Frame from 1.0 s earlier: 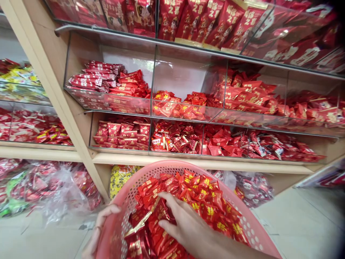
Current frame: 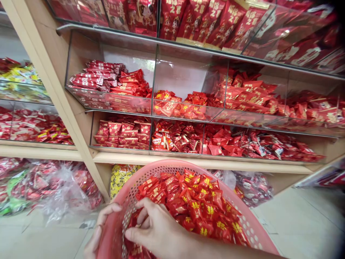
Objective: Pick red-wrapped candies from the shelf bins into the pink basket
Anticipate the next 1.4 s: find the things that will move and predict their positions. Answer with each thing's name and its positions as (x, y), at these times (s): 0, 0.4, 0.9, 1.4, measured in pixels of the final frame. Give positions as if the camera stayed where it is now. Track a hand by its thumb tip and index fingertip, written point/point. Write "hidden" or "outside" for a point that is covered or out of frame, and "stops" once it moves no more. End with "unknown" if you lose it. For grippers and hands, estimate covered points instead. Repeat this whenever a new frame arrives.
right hand: (129, 236)/(133, 212) (155, 216)/(151, 217) (147, 232)/(151, 233) outside/(126, 221)

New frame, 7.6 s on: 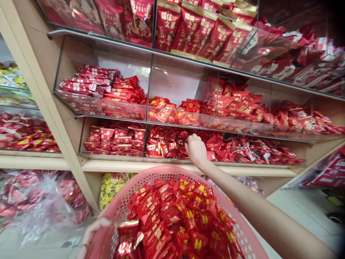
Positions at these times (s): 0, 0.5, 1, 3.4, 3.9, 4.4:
red candy packet with gold edges: hidden (195, 148) (178, 179) hidden hidden hidden
red candy packet with gold edges: hidden hidden hidden hidden (188, 152) (161, 251)
right hand: (188, 143)/(188, 143) (195, 141)/(195, 142) (183, 172)/(185, 173) (189, 152)/(190, 154) (192, 149)/(192, 155) (167, 236)/(175, 250)

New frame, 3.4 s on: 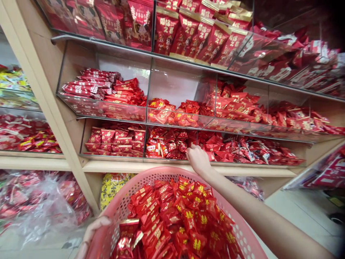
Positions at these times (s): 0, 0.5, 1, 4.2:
pink perforated plastic basket: hidden hidden (178, 233) (175, 226)
red candy packet with gold edges: hidden (187, 152) (160, 248) hidden
right hand: (188, 152)/(189, 155) (191, 150)/(191, 155) (166, 234)/(174, 248) (187, 156)/(188, 161)

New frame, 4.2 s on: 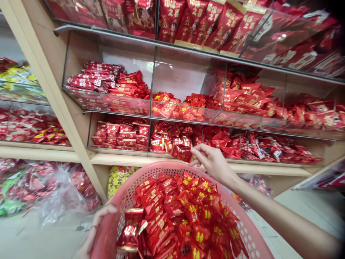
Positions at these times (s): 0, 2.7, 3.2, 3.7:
red candy packet with gold edges: hidden (185, 143) (188, 146) (182, 189)
right hand: (191, 151)/(192, 156) (186, 144)/(188, 152) (193, 139)/(198, 145) (189, 175)/(192, 180)

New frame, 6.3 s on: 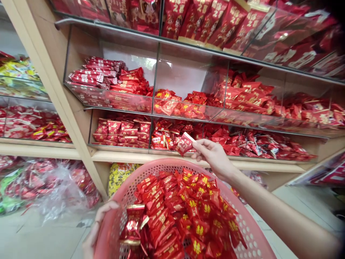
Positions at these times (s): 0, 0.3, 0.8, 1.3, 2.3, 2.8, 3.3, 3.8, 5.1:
red candy packet with gold edges: (185, 144) (175, 214) (189, 258) hidden hidden hidden hidden hidden outside
right hand: (192, 143)/(193, 147) (183, 203)/(186, 209) (191, 247)/(196, 257) (193, 256)/(191, 258) (184, 256)/(181, 257) (173, 252)/(172, 245) (166, 253)/(162, 238) (167, 247)/(165, 242) (152, 183)/(142, 181)

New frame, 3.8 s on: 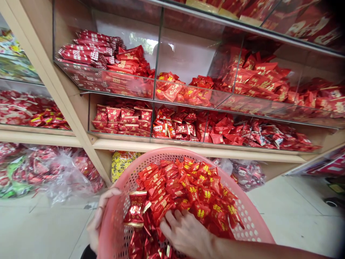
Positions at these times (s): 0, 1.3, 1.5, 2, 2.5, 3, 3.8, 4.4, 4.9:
red candy packet with gold edges: hidden (190, 240) (190, 240) (190, 240) (190, 240) (190, 244) (181, 242) (174, 236) (174, 236)
right hand: (168, 228)/(166, 223) (154, 170)/(143, 169) (156, 171)/(141, 169) (156, 175)/(152, 175) (160, 186)/(154, 182) (180, 226)/(181, 217) (182, 230)/(176, 236) (171, 187)/(167, 189) (183, 131)/(183, 126)

